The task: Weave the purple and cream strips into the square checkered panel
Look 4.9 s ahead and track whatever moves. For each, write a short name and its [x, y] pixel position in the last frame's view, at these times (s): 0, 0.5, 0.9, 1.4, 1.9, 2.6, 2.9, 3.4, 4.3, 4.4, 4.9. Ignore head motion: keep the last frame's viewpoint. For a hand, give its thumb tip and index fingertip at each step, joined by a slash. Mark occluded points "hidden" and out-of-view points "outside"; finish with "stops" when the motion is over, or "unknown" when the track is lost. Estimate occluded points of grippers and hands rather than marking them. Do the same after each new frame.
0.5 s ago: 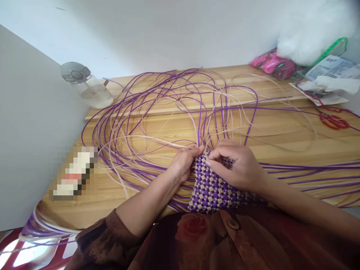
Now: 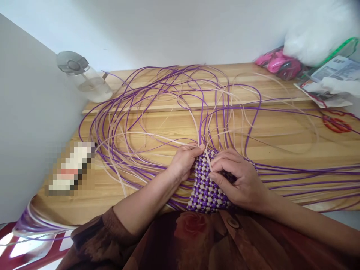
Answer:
purple weaving strip: hidden hidden hidden hidden hidden hidden hidden [205, 133] [218, 167] [217, 168] [203, 142]
cream weaving strip: [209, 161] [205, 162] [206, 161] [211, 159] [214, 129] [225, 127] hidden hidden hidden hidden hidden
left hand: [210, 145]/[204, 153] [211, 145]/[201, 156] [212, 147]/[200, 158] [211, 146]/[206, 151] [214, 153]/[207, 154] [212, 155]/[201, 153] [214, 157]/[200, 152] [213, 156]/[201, 153] [210, 149]/[205, 154] [213, 154]/[208, 154] [214, 155]/[205, 155]
right hand: [211, 174]/[212, 176] [209, 172]/[211, 176] [209, 171]/[212, 176] [206, 137]/[208, 147] [220, 109]/[227, 115] [237, 111]/[242, 115] [232, 116]/[228, 112] [210, 123]/[204, 120] [207, 155]/[200, 156] [205, 158]/[196, 149] [205, 136]/[200, 136]

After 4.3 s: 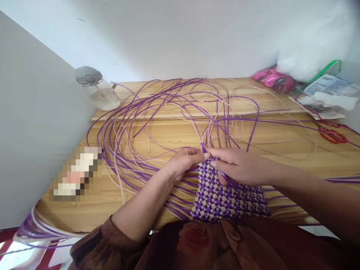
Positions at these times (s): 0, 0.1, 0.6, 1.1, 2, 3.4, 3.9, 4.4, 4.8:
purple weaving strip: [220, 174] [219, 175] [205, 149] [208, 167] [209, 168] [203, 174] [202, 176] [225, 158] [242, 144]
cream weaving strip: hidden hidden hidden hidden [209, 149] [209, 157] [212, 159] [221, 159] [220, 158]
left hand: [213, 156]/[207, 161] [215, 161]/[210, 162] [216, 162]/[207, 162] [215, 163]/[208, 161] [215, 163]/[206, 159] [211, 154]/[200, 160] stops
right hand: [210, 162]/[203, 163] [208, 165]/[199, 156] [207, 144]/[202, 144] [201, 143]/[200, 147] [214, 143]/[216, 146] [210, 157]/[218, 168] [216, 159]/[227, 170] unknown

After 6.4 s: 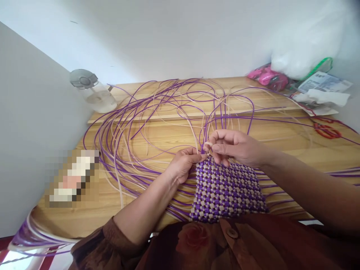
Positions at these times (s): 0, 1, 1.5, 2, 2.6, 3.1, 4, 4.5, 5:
purple weaving strip: hidden hidden hidden hidden hidden [203, 152] [206, 178] [203, 169] [203, 169]
cream weaving strip: [209, 148] [196, 143] [194, 136] [192, 131] [169, 150] hidden hidden hidden hidden
left hand: [210, 156]/[200, 158] [209, 157]/[200, 157] [207, 156]/[197, 158] [211, 156]/[202, 159] [209, 158]/[202, 148] [205, 155]/[199, 157] [208, 159]/[198, 161] [211, 154]/[201, 160] [209, 154]/[201, 160]
right hand: [211, 147]/[211, 151] [191, 144]/[206, 152] unknown

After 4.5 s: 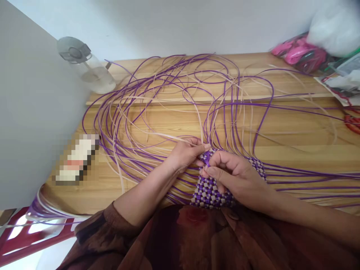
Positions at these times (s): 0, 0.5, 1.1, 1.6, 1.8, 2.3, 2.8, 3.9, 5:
purple weaving strip: [207, 160] [206, 161] [214, 159] [215, 161] [222, 117] hidden hidden hidden hidden
cream weaving strip: hidden hidden hidden hidden hidden hidden hidden [211, 145] [205, 140]
left hand: [217, 145]/[205, 150] [215, 145]/[205, 149] [217, 145]/[206, 149] [216, 145]/[207, 150] [216, 145]/[206, 149] [211, 160]/[208, 148] [216, 150]/[201, 146] [215, 149]/[204, 153] [217, 153]/[206, 152]
right hand: [205, 170]/[210, 177] [205, 169]/[211, 176] [202, 133]/[209, 140] [200, 129]/[207, 135] [229, 89]/[229, 96] [198, 147]/[199, 148] [217, 122]/[224, 123] [216, 149]/[211, 151] [213, 132]/[213, 134]

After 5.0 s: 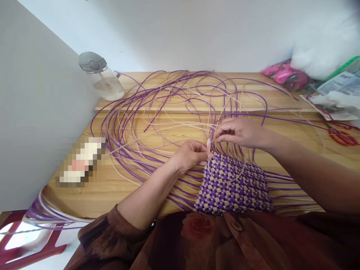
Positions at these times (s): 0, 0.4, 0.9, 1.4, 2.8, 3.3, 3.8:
cream weaving strip: [209, 146] [210, 149] [210, 145] [210, 145] [236, 141] hidden hidden
left hand: [221, 157]/[210, 157] [219, 158]/[211, 157] [220, 157]/[209, 152] [218, 150]/[208, 151] [215, 150]/[210, 152] [213, 153]/[210, 152] [213, 154]/[210, 152]
right hand: [216, 138]/[215, 141] [215, 154]/[218, 162] [224, 151]/[227, 156] [217, 153]/[226, 159] [211, 143]/[212, 148] [231, 156]/[228, 157] [215, 144]/[217, 145]

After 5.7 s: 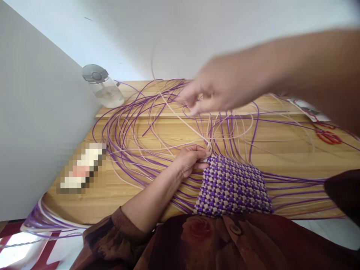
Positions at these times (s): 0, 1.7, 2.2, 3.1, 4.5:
cream weaving strip: hidden [207, 147] [207, 151] [209, 160] [209, 163]

